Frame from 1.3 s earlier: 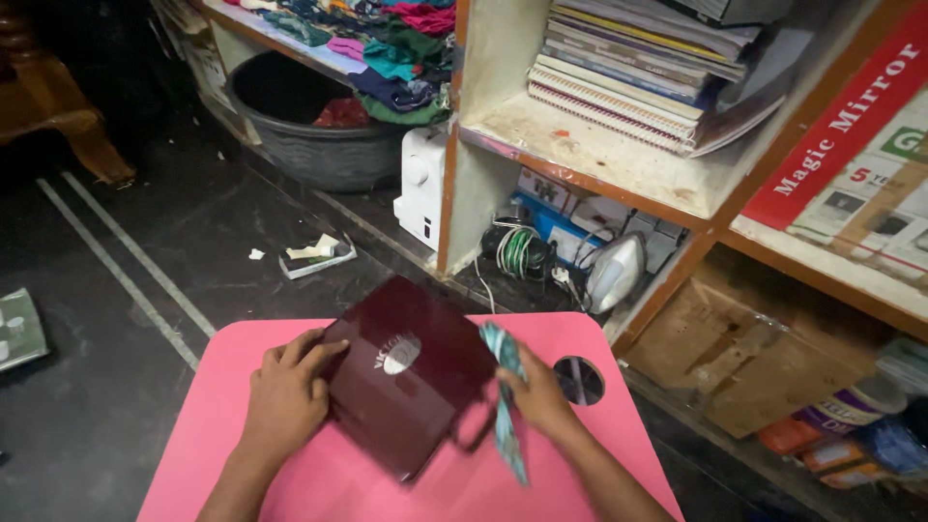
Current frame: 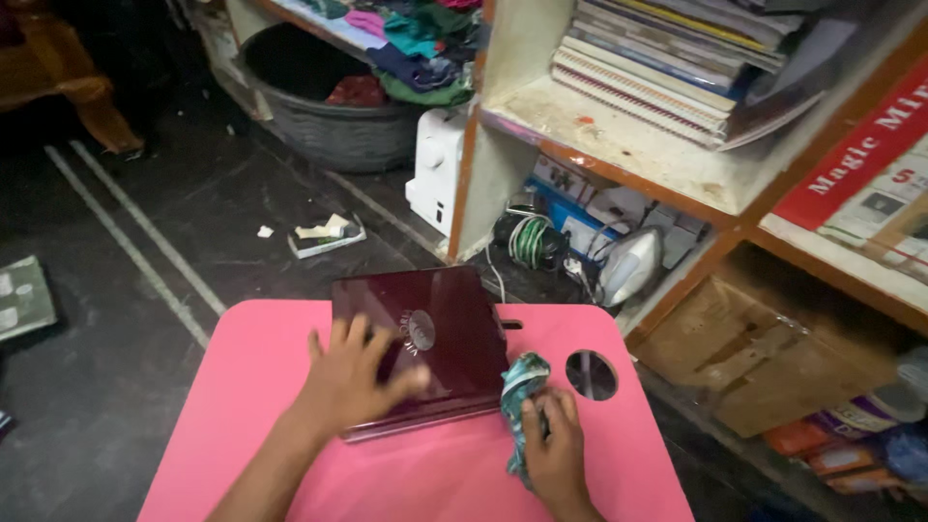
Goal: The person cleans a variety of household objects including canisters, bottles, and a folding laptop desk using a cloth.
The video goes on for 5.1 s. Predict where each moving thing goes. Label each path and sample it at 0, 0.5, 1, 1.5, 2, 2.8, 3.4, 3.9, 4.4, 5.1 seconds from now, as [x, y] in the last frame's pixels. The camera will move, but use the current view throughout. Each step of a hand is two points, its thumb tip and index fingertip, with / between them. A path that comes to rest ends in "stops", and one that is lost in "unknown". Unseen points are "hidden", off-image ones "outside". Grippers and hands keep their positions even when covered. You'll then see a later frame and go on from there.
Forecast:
maroon case with handle: [420, 348] [423, 344] [417, 348] [418, 351] [421, 355] [363, 333] [384, 342] [362, 350] [352, 352] [454, 287]
teal patterned cloth: [521, 399] [394, 419] [478, 411] [502, 350] [519, 360] [474, 263] [233, 327] [405, 303] [408, 375] [447, 414]
left hand: [422, 379]/[394, 329] [423, 299]/[394, 265] [420, 303]/[393, 265] [460, 451]/[463, 346] [453, 446]/[464, 371] [331, 382]/[287, 334] [251, 376]/[288, 339] [288, 361]/[292, 338] [277, 351]/[289, 343] [420, 369]/[398, 273]
right hand: [526, 398]/[530, 401] [404, 442]/[395, 432] [497, 438]/[493, 431] [507, 337]/[499, 334] [497, 323]/[494, 334] [495, 219]/[481, 197] [232, 378]/[213, 332] [398, 344]/[403, 314] [429, 393]/[405, 383] [602, 307]/[513, 301]

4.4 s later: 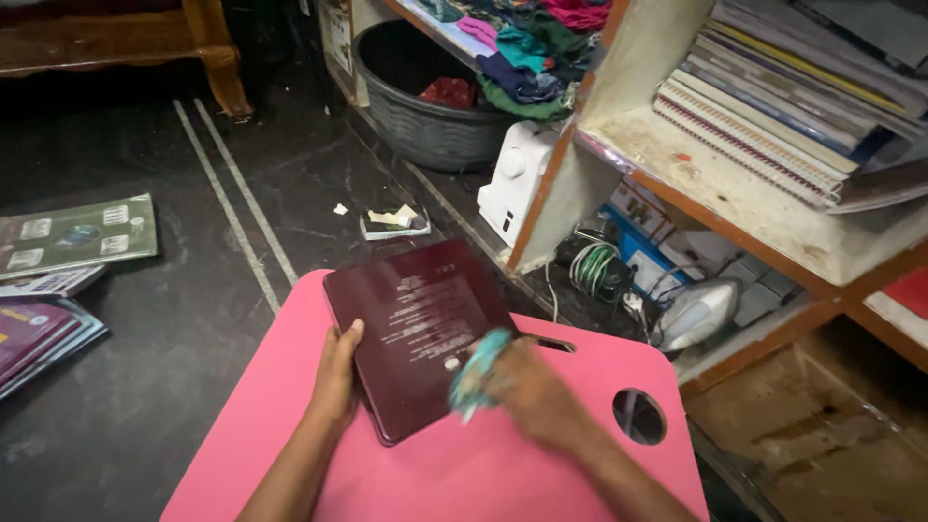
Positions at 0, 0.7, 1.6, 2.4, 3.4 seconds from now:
maroon case with handle: [420, 338] [554, 296] [836, 472] [902, 408] [908, 364]
teal patterned cloth: [477, 371] [512, 418] [512, 418] [512, 418] hidden
left hand: [357, 322]/[364, 317] [505, 369]/[507, 273] [746, 521]/[716, 404] [818, 370]/[779, 341] [776, 459]/[811, 414]
right hand: [491, 393]/[470, 379] [693, 348]/[594, 323] outside [909, 484]/[914, 501] [859, 397]/outside

